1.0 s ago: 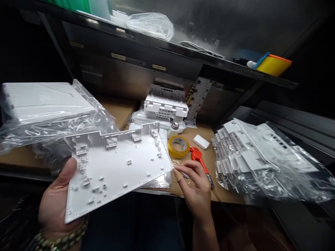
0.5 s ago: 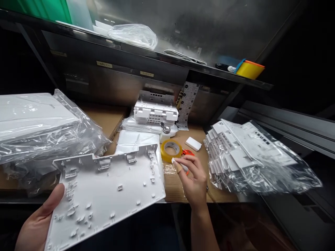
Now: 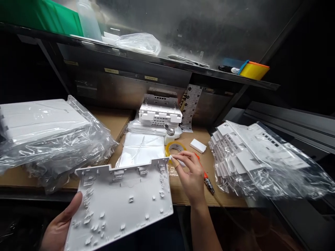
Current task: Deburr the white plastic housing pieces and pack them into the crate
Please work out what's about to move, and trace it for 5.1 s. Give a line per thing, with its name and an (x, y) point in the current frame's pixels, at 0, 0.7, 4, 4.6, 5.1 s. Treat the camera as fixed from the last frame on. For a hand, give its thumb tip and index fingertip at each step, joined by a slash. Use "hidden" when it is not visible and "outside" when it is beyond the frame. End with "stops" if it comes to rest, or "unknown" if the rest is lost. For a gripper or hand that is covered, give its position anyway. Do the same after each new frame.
white plastic housing: hidden (133, 201) hidden (182, 221) (198, 205)
orange air blow gun: (206, 178) (206, 178) (210, 165) (200, 167) (200, 167)
small white wiping pad: (171, 158) hidden (177, 154) stops
clear plastic bag: (142, 150) (142, 150) (142, 150) (142, 150) (144, 162)
right hand: (178, 160)/(175, 157) (134, 169)/(125, 163) (204, 165)/(204, 161) (217, 214)/(203, 206) (229, 212)/(217, 202)

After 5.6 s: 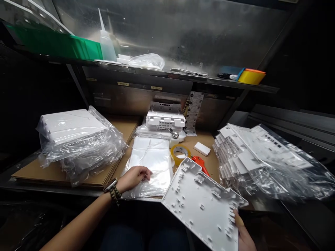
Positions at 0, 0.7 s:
white plastic housing: (203, 206) (188, 214)
left hand: (153, 173)/(149, 178) (156, 172)/(152, 168)
right hand: (231, 208)/(208, 205) (223, 211)/(209, 204)

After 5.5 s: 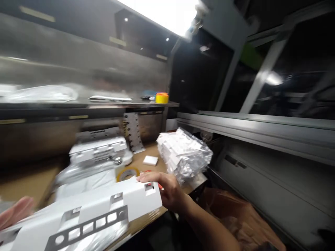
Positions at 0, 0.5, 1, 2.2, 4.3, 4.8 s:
white plastic housing: (86, 220) outside outside outside outside outside
right hand: (150, 190)/(141, 183) (100, 243)/(87, 229) (108, 238)/(107, 216) (132, 221)/(124, 218) (132, 178)/(131, 178) (120, 181)/(123, 178)

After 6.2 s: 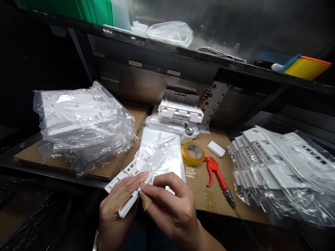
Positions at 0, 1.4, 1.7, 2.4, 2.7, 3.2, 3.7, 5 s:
white plastic housing: (144, 171) (145, 182) (139, 182) (156, 178) (156, 174) (155, 171) (145, 172) (142, 199)
small white wiping pad: (140, 188) (196, 146) (216, 149) (175, 177) (171, 201) (138, 218) (191, 177) (195, 158)
left hand: (139, 190)/(147, 180) (136, 199)/(139, 189) (135, 192)/(133, 185) (146, 194)/(144, 171) (131, 166)/(146, 159) (136, 162)/(136, 150) (112, 161)/(134, 156) (104, 180)/(130, 178)
right hand: (150, 190)/(145, 182) (199, 147)/(195, 145) (219, 151)/(218, 148) (178, 183)/(171, 179) (176, 206)/(171, 200) (144, 220)/(139, 213) (192, 185)/(190, 178) (203, 163)/(198, 159)

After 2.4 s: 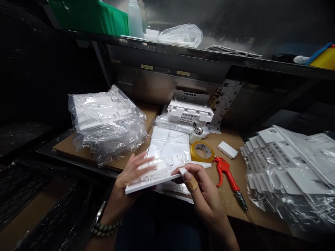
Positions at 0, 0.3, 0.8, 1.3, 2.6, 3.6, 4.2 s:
white plastic housing: (165, 171) (165, 168) (164, 165) (155, 166) (152, 189) (156, 197) (159, 187)
small white wiping pad: (183, 171) (179, 193) (149, 202) (198, 173) (200, 155) (161, 156) (217, 148)
left hand: (155, 184)/(154, 164) (142, 159)/(156, 155) (147, 155)/(147, 146) (127, 154)/(146, 150) (120, 169)/(142, 170) (151, 183)/(139, 166) (120, 168)/(150, 158)
right hand: (185, 176)/(179, 172) (183, 198)/(179, 192) (153, 205)/(149, 199) (199, 180)/(197, 174) (210, 160)/(206, 156) (166, 164)/(161, 156) (217, 151)/(219, 145)

